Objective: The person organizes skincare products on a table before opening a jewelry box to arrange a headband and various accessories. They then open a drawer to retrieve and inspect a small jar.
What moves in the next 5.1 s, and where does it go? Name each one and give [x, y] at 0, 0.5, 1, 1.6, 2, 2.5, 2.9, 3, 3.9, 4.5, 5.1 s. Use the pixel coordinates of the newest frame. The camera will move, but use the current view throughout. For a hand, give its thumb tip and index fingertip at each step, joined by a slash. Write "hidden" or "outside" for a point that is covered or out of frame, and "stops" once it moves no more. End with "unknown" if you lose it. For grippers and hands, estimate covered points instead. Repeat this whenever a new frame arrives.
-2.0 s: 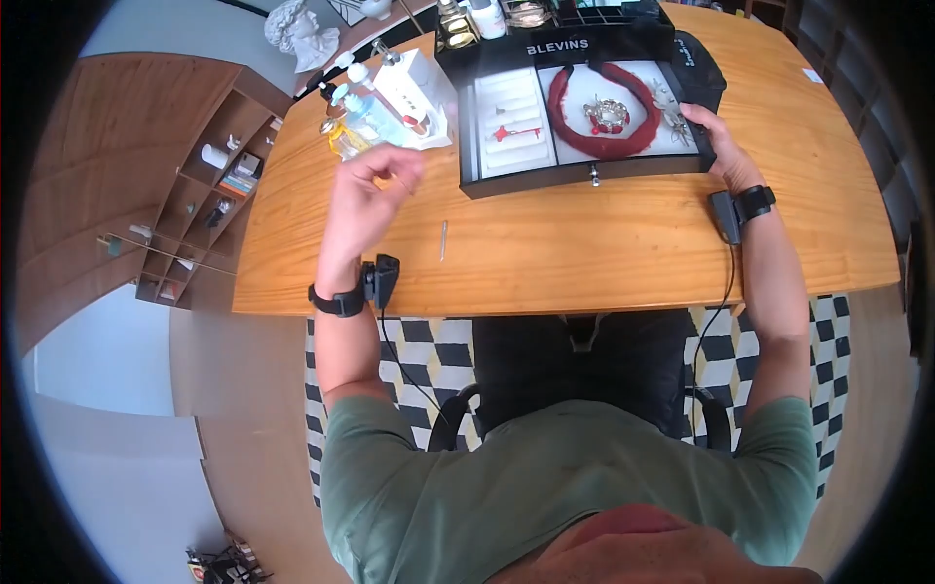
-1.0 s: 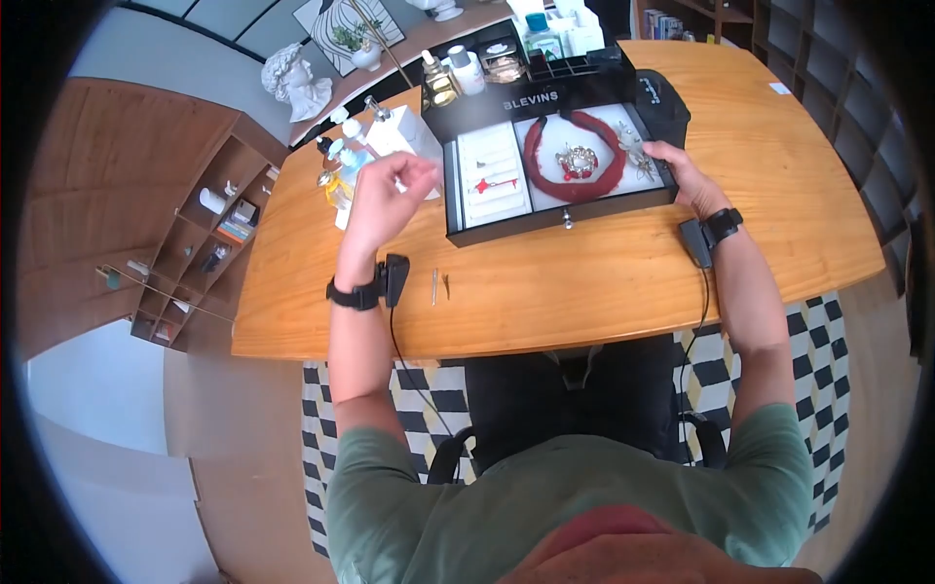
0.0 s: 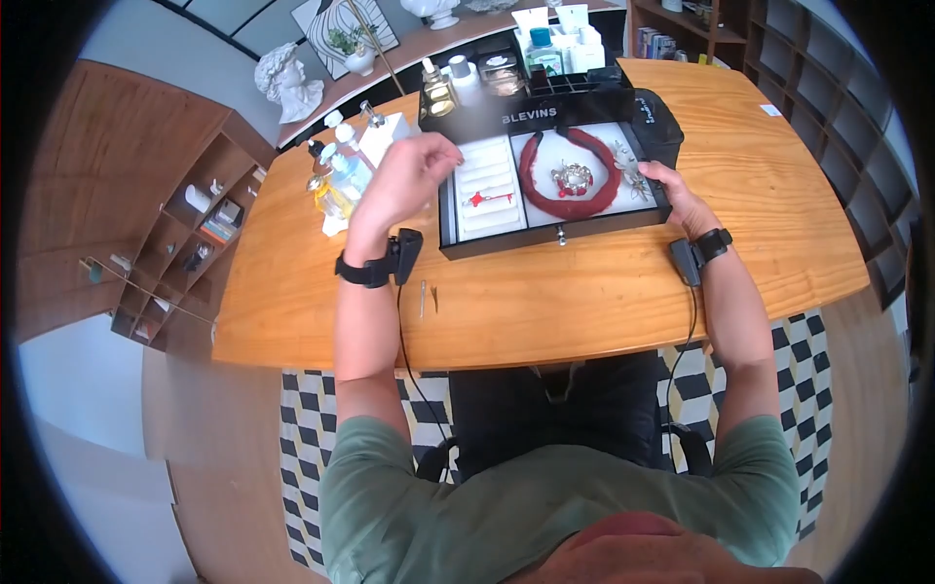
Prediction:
small silver stud earring: [462, 161] hidden hidden [446, 298] stops
red dangling earring: [486, 199] [486, 199] [486, 199] [486, 199] [486, 199] [492, 198] [459, 186] [453, 188] [405, 286] [447, 307] [464, 299]
left hand: [450, 163]/[453, 160] [416, 270]/[413, 270] [443, 296]/[438, 298] [450, 198]/[446, 189] [468, 209]/[478, 189] [474, 199]/[476, 194] [453, 174]/[456, 177] [434, 174]/[438, 176] [390, 279]/[386, 273] [435, 303]/[441, 296] [453, 293]/[460, 286]

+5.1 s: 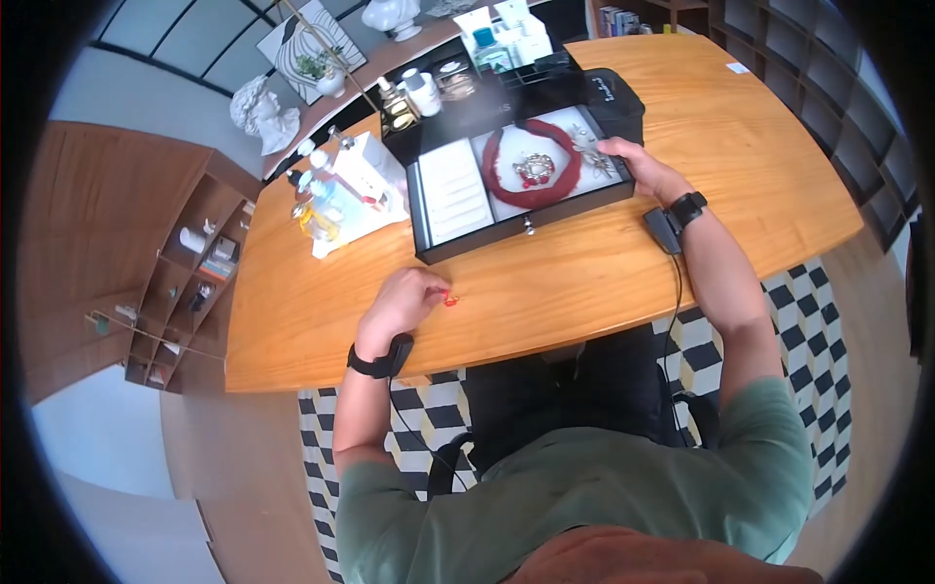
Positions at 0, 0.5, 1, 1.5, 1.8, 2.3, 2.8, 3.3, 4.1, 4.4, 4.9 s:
dark red headband: [532, 164] [532, 164] [533, 165] [517, 156] [505, 209] [565, 307] [556, 270] stops
round silver ornament with red beads: [535, 169] [535, 169] [535, 169] [535, 169] [535, 169] [535, 169] [535, 169] [535, 169] [539, 159] [555, 275] [548, 275]
left hand: [437, 295]/[443, 288] [421, 264]/[418, 259] [517, 204]/[526, 189] [488, 193]/[494, 177] [482, 286]/[485, 264] [532, 357]/[544, 350] [538, 308]/[548, 299] [546, 180]/[547, 170] [542, 184]/[536, 171] [546, 301]/[551, 288] [538, 295]/[544, 284]

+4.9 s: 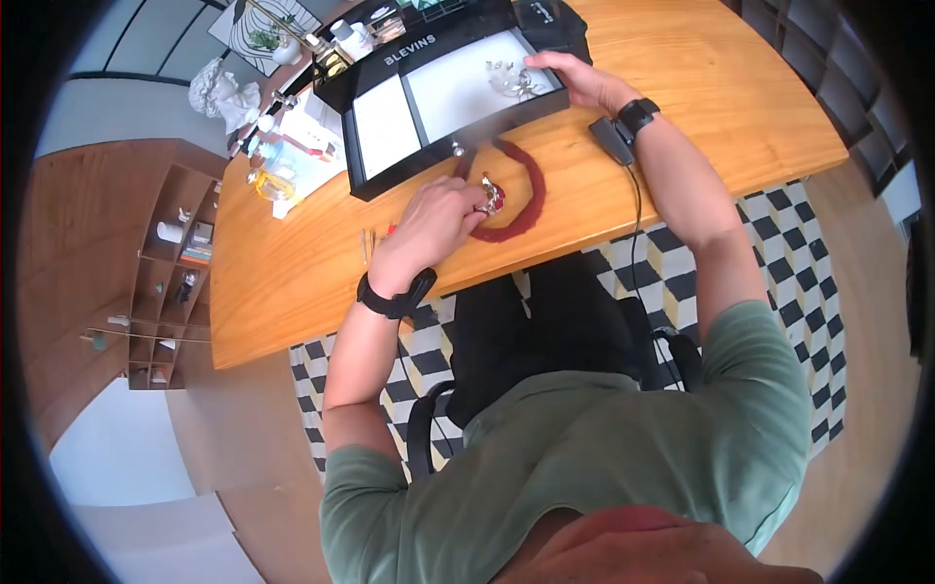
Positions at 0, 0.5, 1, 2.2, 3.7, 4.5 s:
silver floral barrette: [511, 80] [511, 80] [496, 76] [630, 115] [574, 180] [574, 180]
black jewelry drawer with white lining: [447, 111] [447, 111] [447, 111] [447, 111] [433, 90] [432, 99]
left hand: [477, 217]/[482, 205] [393, 183]/[391, 171] [354, 171]/[353, 154] [356, 181]/[353, 153] [348, 150]/[345, 144] [359, 204]/[346, 208]
right hand: [525, 58]/[514, 72] [524, 47]/[539, 73] [507, 90]/[516, 64] [637, 102]/[640, 99] [519, 55]/[542, 47] [508, 44]/[546, 57]

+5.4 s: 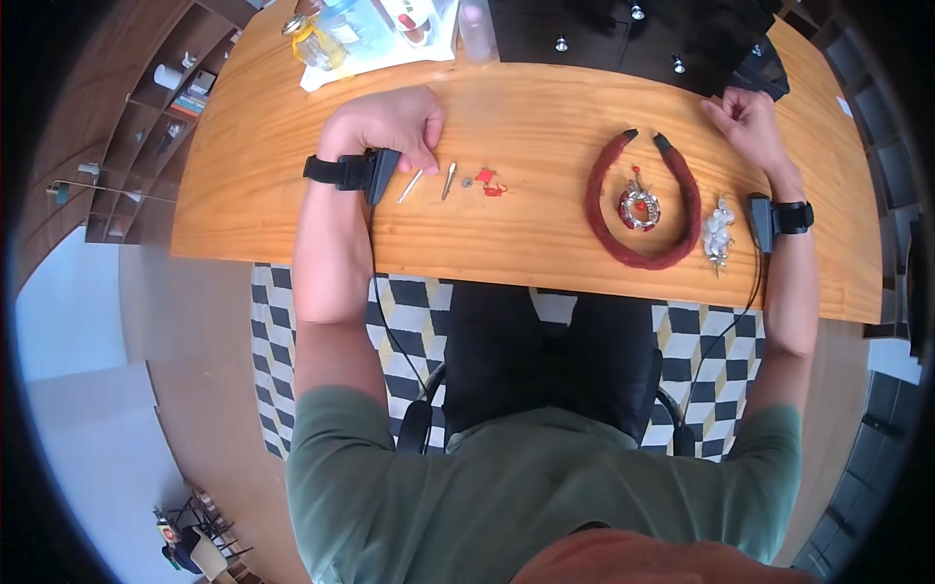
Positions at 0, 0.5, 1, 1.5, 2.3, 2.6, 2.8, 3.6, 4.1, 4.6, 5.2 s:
slim silver hair clip: [411, 185] [473, 101] [548, 82] [581, 118] [583, 120] [583, 116] [582, 117] [512, 67] [411, 145] [421, 165] [426, 169]
left hand: [428, 172]/[422, 148] [463, 88]/[468, 80] [520, 92]/[508, 79] [541, 110]/[533, 103] [554, 132]/[553, 115] [554, 124]/[554, 112] [553, 124]/[555, 112] [478, 67]/[481, 69] [395, 127]/[395, 125] [420, 154]/[419, 146] [437, 160]/[425, 150]
right hand: [707, 101]/[737, 123] [708, 105]/[738, 127] [693, 104]/[704, 104] [619, 134]/[611, 123] [626, 130]/[625, 130] [624, 126]/[623, 125] [623, 129]/[621, 129] [642, 116]/[659, 135] [652, 101]/[679, 128] [648, 105]/[669, 130] [644, 110]/[665, 133]

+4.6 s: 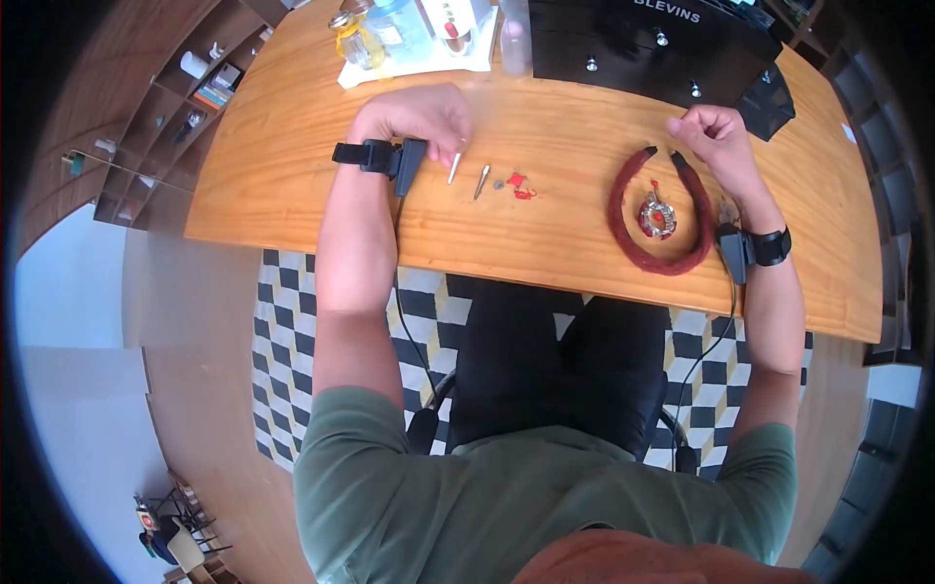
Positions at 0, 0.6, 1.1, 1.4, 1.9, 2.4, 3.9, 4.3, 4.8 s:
bronze pointed hair clip: [481, 181] [481, 181] [481, 181] [481, 183] [493, 145] [573, 106] [620, 160] [514, 98] [472, 145]
left hand: [456, 154]/[455, 147] [472, 161]/[461, 151] [488, 161]/[476, 151] [483, 174]/[471, 159] [495, 130]/[495, 129] [540, 97]/[548, 92] [585, 171]/[595, 157] [487, 107]/[500, 95] [456, 140]/[472, 137]

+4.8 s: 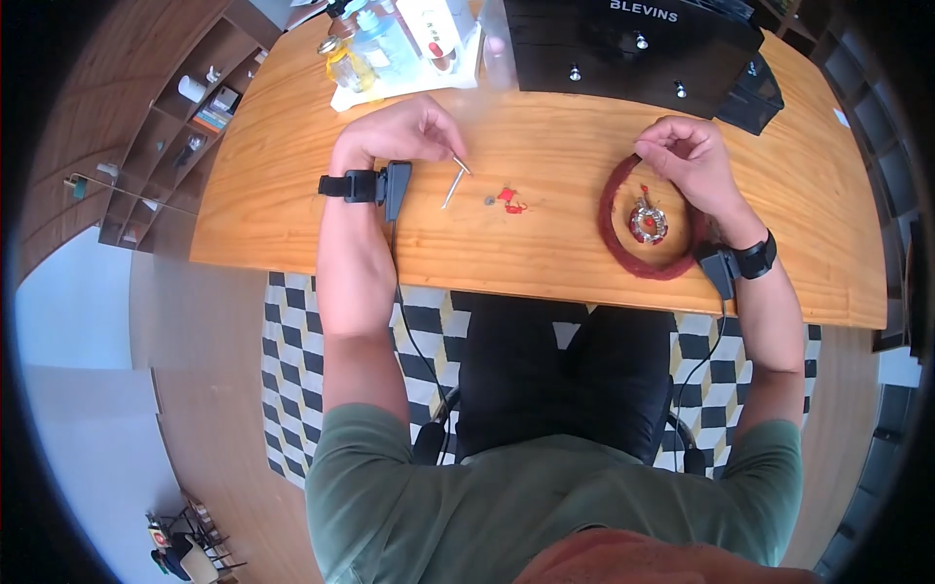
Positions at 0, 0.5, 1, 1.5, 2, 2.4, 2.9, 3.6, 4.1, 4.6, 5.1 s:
bronze pointed hair clip: [460, 164] [467, 183] stops
small silver stud earring: [489, 200] [489, 200] [489, 200] [491, 201] [497, 194] [503, 158] [501, 159] [502, 163] [492, 170] [485, 185] hidden
left hand: [445, 159]/[461, 155] [462, 174]/[475, 169] [460, 184]/[473, 176] [480, 203]/[488, 189] [493, 189]/[491, 183] [497, 158]/[499, 156] [496, 160]/[499, 156] [496, 163]/[498, 161] [492, 166]/[487, 165] [480, 179]/[481, 176] [485, 188]/[501, 171]

